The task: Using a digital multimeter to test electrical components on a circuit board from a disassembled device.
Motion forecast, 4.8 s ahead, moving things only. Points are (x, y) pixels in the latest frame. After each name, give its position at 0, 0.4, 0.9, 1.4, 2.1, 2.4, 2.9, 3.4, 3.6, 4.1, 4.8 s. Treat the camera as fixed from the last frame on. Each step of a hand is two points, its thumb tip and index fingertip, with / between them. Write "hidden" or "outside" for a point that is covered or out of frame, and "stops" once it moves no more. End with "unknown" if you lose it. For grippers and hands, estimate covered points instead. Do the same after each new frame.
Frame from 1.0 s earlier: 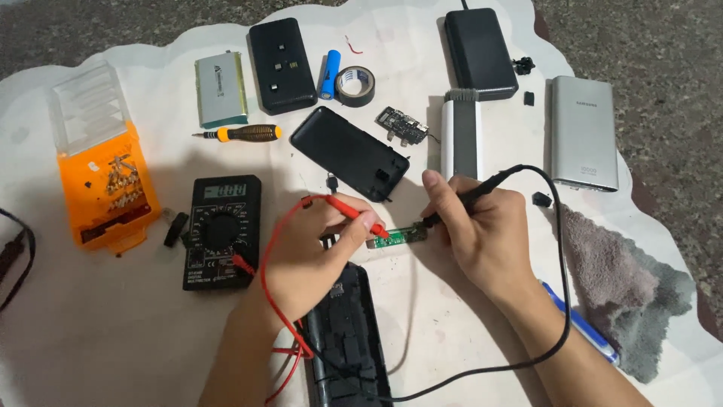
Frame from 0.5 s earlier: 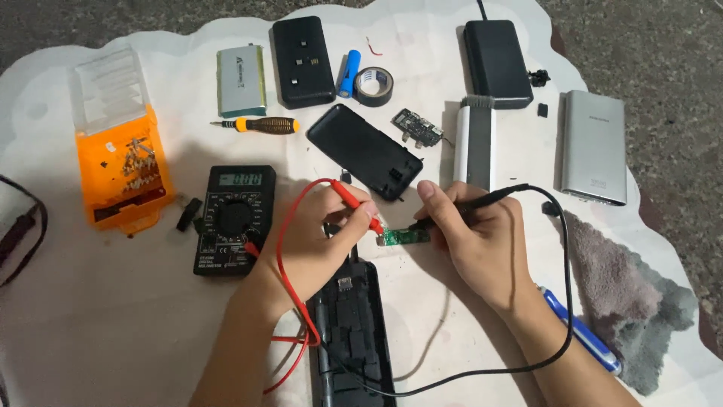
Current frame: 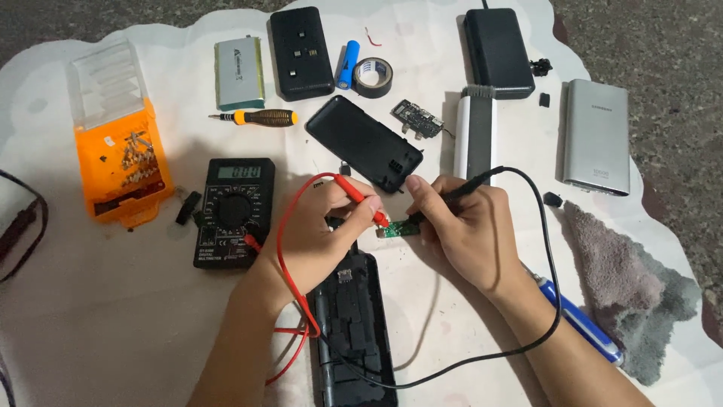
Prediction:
black multimeter probe: (454, 194) (450, 195) (448, 195) (450, 194) (450, 193) (449, 193) (448, 193) (447, 197) (449, 196) (459, 189) (471, 187)
left hand: (377, 198)/(380, 221) (375, 198)/(378, 219) (376, 199)/(380, 219) (373, 199)/(380, 217) (367, 194)/(373, 211) (361, 192)/(364, 213) (367, 193)/(363, 215) (377, 200)/(376, 225) (375, 200)/(378, 222) (379, 200)/(382, 204) (374, 190)/(380, 197)
right hand: (410, 179)/(414, 230) (407, 181)/(422, 243) (408, 180)/(420, 241) (408, 177)/(422, 239) (408, 178)/(421, 240) (407, 180)/(416, 235) (407, 179)/(416, 233) (405, 183)/(425, 247) (406, 180)/(421, 244) (418, 170)/(413, 210) (436, 163)/(424, 204)

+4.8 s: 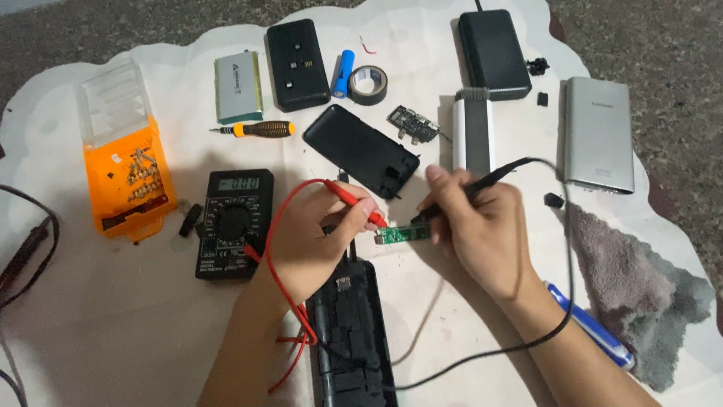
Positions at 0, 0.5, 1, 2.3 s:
red multimeter probe: (354, 202) (353, 202) (345, 201) (340, 197)
black multimeter probe: (467, 191) (448, 199) (447, 201) (440, 205)
right hand: (430, 168)/(420, 209) (402, 183)/(405, 224) (403, 185)/(404, 221) (390, 196)/(394, 221)

